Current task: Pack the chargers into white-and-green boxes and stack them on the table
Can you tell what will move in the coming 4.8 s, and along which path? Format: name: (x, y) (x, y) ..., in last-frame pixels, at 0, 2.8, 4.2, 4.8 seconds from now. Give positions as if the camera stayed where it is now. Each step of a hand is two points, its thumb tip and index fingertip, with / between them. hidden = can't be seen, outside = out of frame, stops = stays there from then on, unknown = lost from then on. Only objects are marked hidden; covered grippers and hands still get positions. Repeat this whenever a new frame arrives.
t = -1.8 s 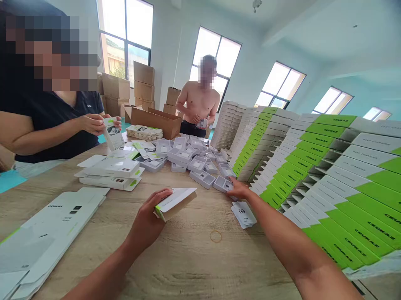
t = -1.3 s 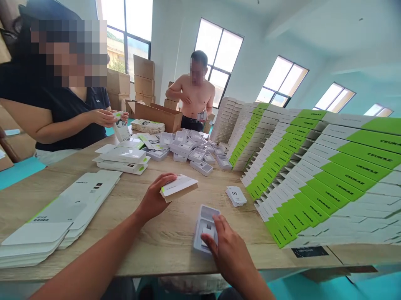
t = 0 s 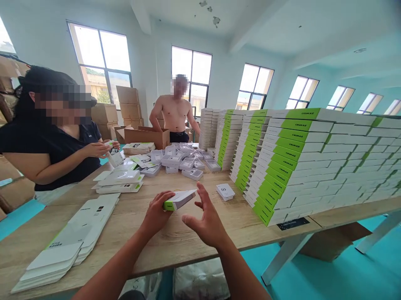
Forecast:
white-and-green charger box: (180, 200) (200, 215) (232, 185) (230, 182)
stack of instruction cards: (226, 192) (226, 192) (213, 192) (214, 192)
right hand: (186, 215)/(197, 183) (216, 261)/(212, 218) (208, 200)/(213, 193) (211, 198)/(217, 186)

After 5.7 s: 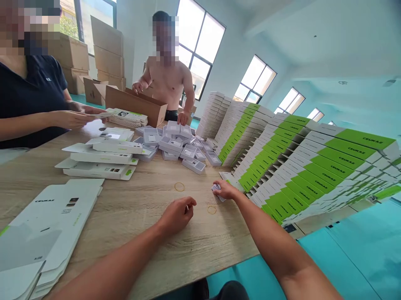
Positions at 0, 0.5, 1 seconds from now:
left hand: (191, 208)/(196, 208) (179, 193)/(179, 194) (181, 194)/(179, 187)
right hand: (212, 189)/(213, 184) (211, 208)/(211, 208) (208, 209)/(208, 202)

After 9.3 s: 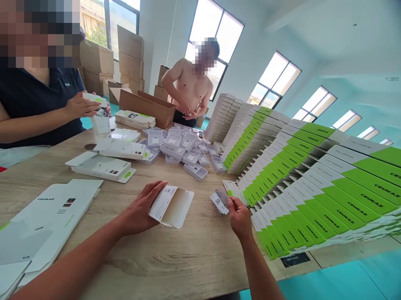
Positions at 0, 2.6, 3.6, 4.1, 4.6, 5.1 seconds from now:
white-and-green charger box: (170, 205) (139, 196) (175, 201) (178, 202) (181, 206) (179, 205)
plastic tray with charger: (195, 171) (185, 200) (202, 215) (207, 217) (206, 218) (179, 199)
left hand: (163, 214)/(169, 183) (161, 192)/(137, 171) (160, 202)/(166, 195) (159, 201)/(168, 197) (162, 205)/(172, 200) (174, 216)/(178, 202)
right hand: (229, 199)/(224, 199) (188, 213)/(192, 198) (206, 232)/(210, 198) (211, 232)/(215, 197) (205, 226)/(213, 195) (193, 233)/(218, 193)

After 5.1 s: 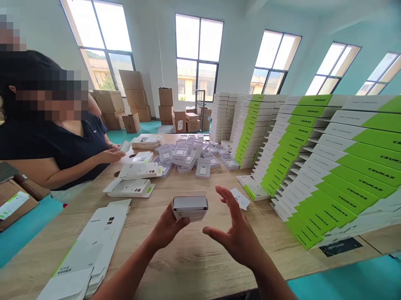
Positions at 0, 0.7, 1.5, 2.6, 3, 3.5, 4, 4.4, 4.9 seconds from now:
white-and-green charger box: (190, 208) (210, 266) (210, 285) (229, 287) (248, 179) (251, 180) stops
plastic tray with charger: (190, 203) (209, 249) hidden hidden hidden hidden hidden hidden hidden
left hand: (188, 218)/(189, 205) (188, 273)/(195, 251) outside (209, 299)/(219, 282) (213, 240)/(221, 230) (209, 245)/(220, 245) (209, 244)/(220, 240) (210, 247)/(219, 243) (157, 188)/(163, 172)

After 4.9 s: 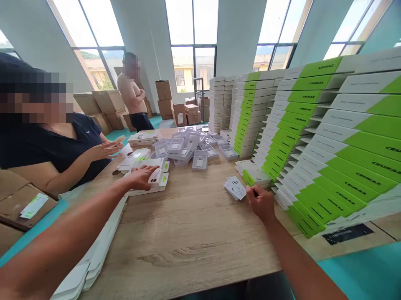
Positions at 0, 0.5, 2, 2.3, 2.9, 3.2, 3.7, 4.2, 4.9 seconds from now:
white-and-green charger box: (150, 166) (172, 219) (172, 207) (169, 208) (163, 200) (161, 205) (164, 202) (172, 204) (189, 242)
white instruction card: hidden (235, 185) (231, 187) (222, 192) hidden hidden hidden hidden hidden
plastic tray with charger: (200, 161) (200, 161) (200, 161) (200, 161) (200, 161) (199, 164) (197, 191) (188, 202) (192, 223)
left hand: (151, 184)/(158, 167) (156, 228)/(176, 240) (169, 218)/(175, 193) (163, 219)/(172, 195) (161, 212)/(161, 191) (161, 214)/(158, 190) (161, 213)/(157, 188) (161, 211)/(163, 190) (176, 247)/(168, 215)
right hand: (248, 187)/(251, 198) (234, 190)/(235, 185) (232, 193)/(232, 190) (230, 189)/(230, 187) (193, 182)/(192, 183) (198, 166)/(191, 163) (203, 197)/(181, 178) (187, 214)/(181, 184) (197, 241)/(208, 216)

